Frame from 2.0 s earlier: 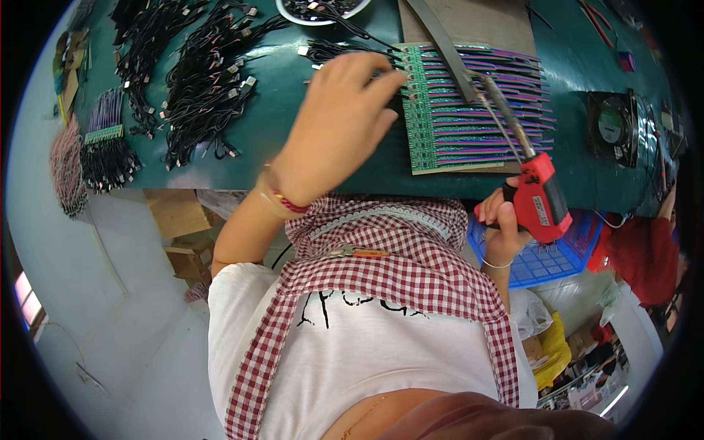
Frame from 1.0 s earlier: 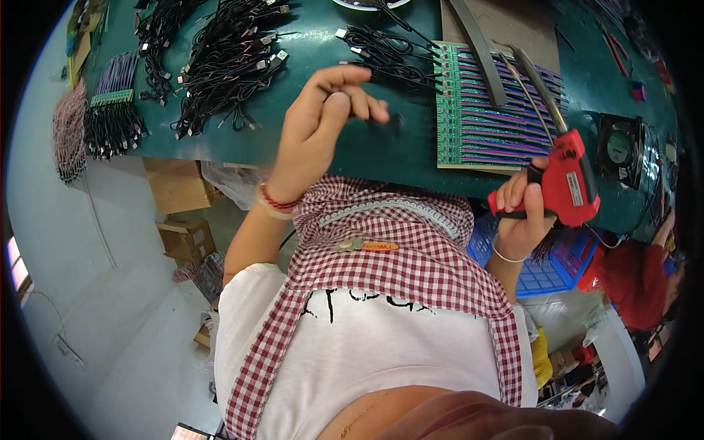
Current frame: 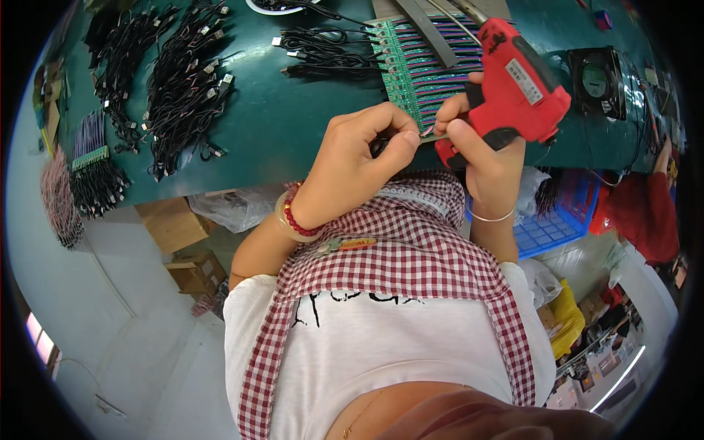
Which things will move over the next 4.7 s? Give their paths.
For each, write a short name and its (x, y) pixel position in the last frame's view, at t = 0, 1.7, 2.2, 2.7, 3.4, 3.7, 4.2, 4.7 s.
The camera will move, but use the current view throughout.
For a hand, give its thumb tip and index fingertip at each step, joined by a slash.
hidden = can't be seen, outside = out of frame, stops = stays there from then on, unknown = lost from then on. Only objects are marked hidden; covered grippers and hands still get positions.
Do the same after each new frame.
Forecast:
red soldering gun: (515, 75) (516, 155) (491, 164) (498, 170) (498, 175) (509, 172) (548, 155) (558, 146)
bundled black USB cable: (380, 144) (311, 85) (308, 83) (308, 83) (307, 84) (306, 85) (335, 63) (335, 63)
left hand: (411, 139)/(407, 138) (387, 82)/(385, 77) (387, 81)/(385, 75) (387, 80)/(385, 76) (386, 79)/(382, 77) (388, 78)/(383, 76) (234, 117)/(232, 97) (243, 97)/(237, 81)
right hand: (452, 123)/(466, 75) (482, 177)/(488, 150) (464, 186)/(470, 166) (469, 189)/(475, 165) (468, 193)/(474, 168) (473, 187)/(484, 159) (515, 166)/(519, 136) (526, 158)/(525, 128)

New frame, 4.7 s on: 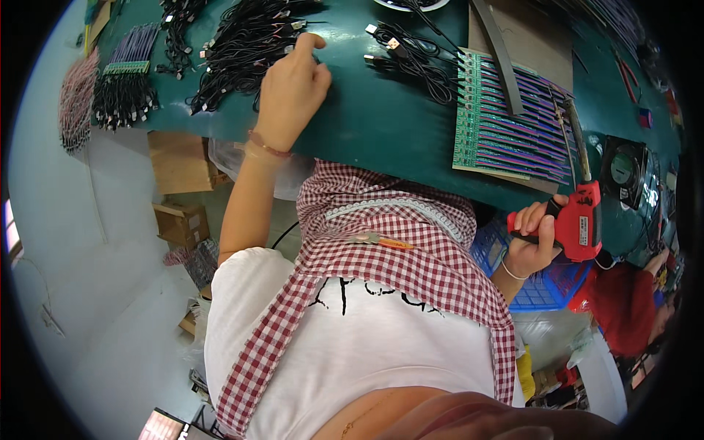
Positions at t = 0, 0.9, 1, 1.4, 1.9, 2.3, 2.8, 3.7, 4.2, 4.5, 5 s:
red soldering gun: (580, 214) (564, 142) (557, 130) (550, 141) (549, 151) (549, 150) (556, 144) (536, 217) (518, 221) (526, 226) (516, 228)
bundled black USB cable: (262, 97) (441, 140) (454, 149) (472, 156) (471, 160) (469, 160) (474, 160) (399, 94) (397, 99) stops
left hand: (319, 64)/(320, 47) (454, 136)/(445, 140) (462, 141)/(449, 147) (477, 153)/(473, 152) (480, 159)/(472, 166) (479, 162)/(472, 161) (478, 158)/(476, 152) (459, 115)/(462, 110) stops
right hand: (551, 216)/(558, 190) (516, 157)/(538, 128) (507, 148)/(531, 118) (497, 159)/(501, 148) (496, 165)/(501, 153) (495, 164)/(502, 151) (500, 163)/(522, 136) (503, 227)/(512, 206) (490, 229)/(498, 215) (493, 233)/(506, 212) (485, 235)/(492, 221)

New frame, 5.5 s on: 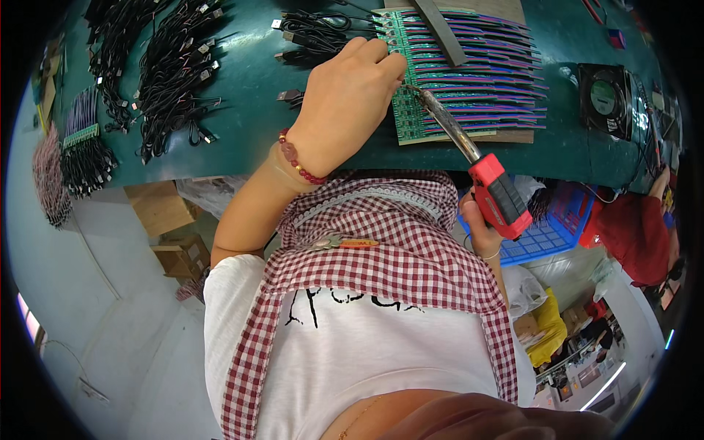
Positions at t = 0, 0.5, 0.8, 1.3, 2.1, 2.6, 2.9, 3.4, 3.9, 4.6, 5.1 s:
red soldering gun: (496, 188) (534, 193) (637, 233) (621, 174) (623, 232) (538, 120) (538, 77) (535, 91) (520, 95) (520, 116) (537, 112)
bundled black USB cable: (299, 98) (300, 94) (311, 90) (331, 82) stops
bundled black USB cable: hidden hidden hidden hidden (233, 108) (416, 153) (380, 124) (391, 139) (385, 129) (397, 142) (387, 140)
left hand: (397, 80)/(395, 75) (397, 80)/(395, 74) (381, 79)/(378, 76) (247, 97)/(248, 74) (206, 70)/(214, 50) (436, 150)/(431, 145) (413, 118)/(404, 114) (420, 124)/(413, 121) (415, 121)/(414, 116) (417, 128)/(408, 128) (420, 137)/(409, 129)
right hand: (465, 203)/(476, 177) (501, 207)/(509, 176) (619, 219)/(625, 204) (608, 169)/(606, 165) (611, 214)/(614, 200) (471, 148)/(503, 106) (461, 109)/(484, 60) (451, 116)/(467, 79) (448, 122)/(467, 80) (439, 135)/(454, 112) (456, 139)/(481, 94)

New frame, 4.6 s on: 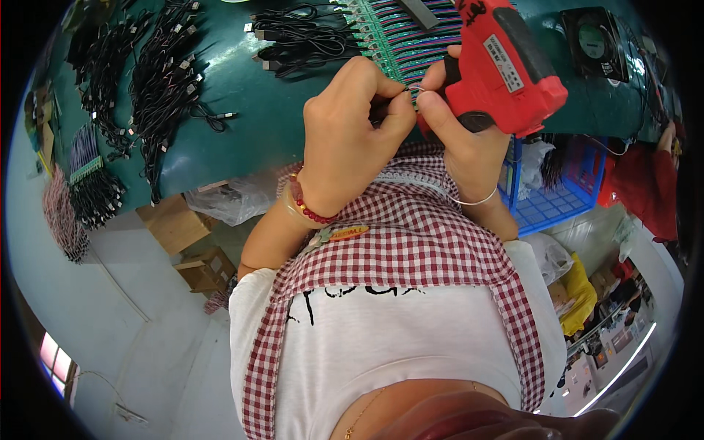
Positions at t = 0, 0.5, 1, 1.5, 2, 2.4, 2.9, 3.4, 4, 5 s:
red soldering gun: (500, 60) (518, 54) (493, 55) (490, 56) (481, 51) (528, 76) (505, 151) (499, 160) stops
bundled black USB cable: (380, 111) (371, 112) (381, 123) (382, 118) (304, 101) (283, 86) (285, 60) stops
left hand: (398, 94)/(388, 95) (403, 103)/(390, 96) (406, 107)/(403, 97) (402, 111)/(401, 101) (398, 102)/(395, 96) (380, 93)/(384, 84) (369, 71)/(371, 67) (370, 68)/(370, 65) (372, 68)/(371, 63) (375, 66)/(372, 61)
right hand: (420, 96)/(432, 70) (440, 97)/(457, 48) (430, 100)/(446, 52) (426, 111)/(439, 62) (428, 90)/(433, 76) (458, 99)/(475, 66) (477, 177)/(478, 145) (464, 186)/(465, 161) (468, 185)/(470, 160) (463, 183)/(464, 168)

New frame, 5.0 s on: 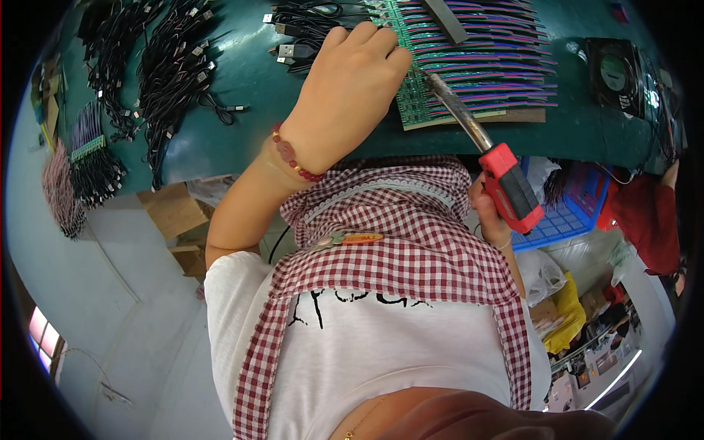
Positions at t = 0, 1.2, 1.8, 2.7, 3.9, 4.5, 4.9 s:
red soldering gun: (507, 179) (515, 183) (519, 181) (507, 185) (586, 149) (542, 98) (501, 69)
bundled black USB cable: (304, 52) (304, 51) (302, 53) (304, 46) (333, 59) stops
bundled black USB cable: (220, 109) (220, 109) (220, 109) (220, 109) (229, 103) (364, 78) (390, 131)
left hand: (395, 74)/(392, 68) (394, 74)/(391, 68) (395, 75)/(392, 68) (394, 70)/(392, 67) (220, 110)/(224, 92) (351, 80)/(335, 47) (381, 105)/(362, 87)
right hand: (468, 198)/(472, 182) (479, 201)/(487, 166) (480, 199)/(490, 166) (472, 203)/(475, 185) (568, 167)/(553, 122) (463, 122)/(491, 71) (428, 119)/(447, 73)

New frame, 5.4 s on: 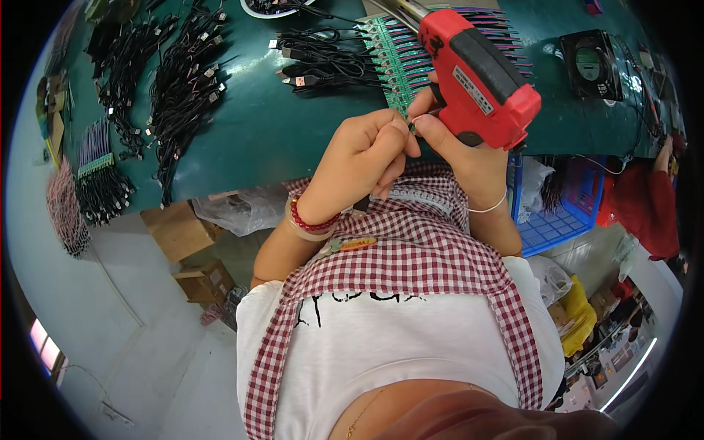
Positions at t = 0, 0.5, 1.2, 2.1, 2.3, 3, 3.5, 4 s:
red soldering gun: (471, 73) (469, 91) (499, 78) (489, 88) (495, 87) (535, 108) (507, 181) (505, 186)
bundled black USB cable: (365, 200) (355, 200) (378, 142) (389, 139) (392, 141) (373, 117) (310, 112) (313, 111)
left hand: (400, 120)/(407, 152) (407, 139)/(392, 169) (413, 136)/(408, 137) (406, 134)/(405, 126) (409, 135)/(406, 127) (391, 108)/(390, 101) stops
right hand: (421, 119)/(421, 95) (421, 140)/(424, 121) (446, 121)/(452, 80) (435, 128)/(446, 99) (431, 130)/(450, 87) (478, 130)/(491, 98) (478, 200)/(479, 180) (472, 207)/(479, 182)

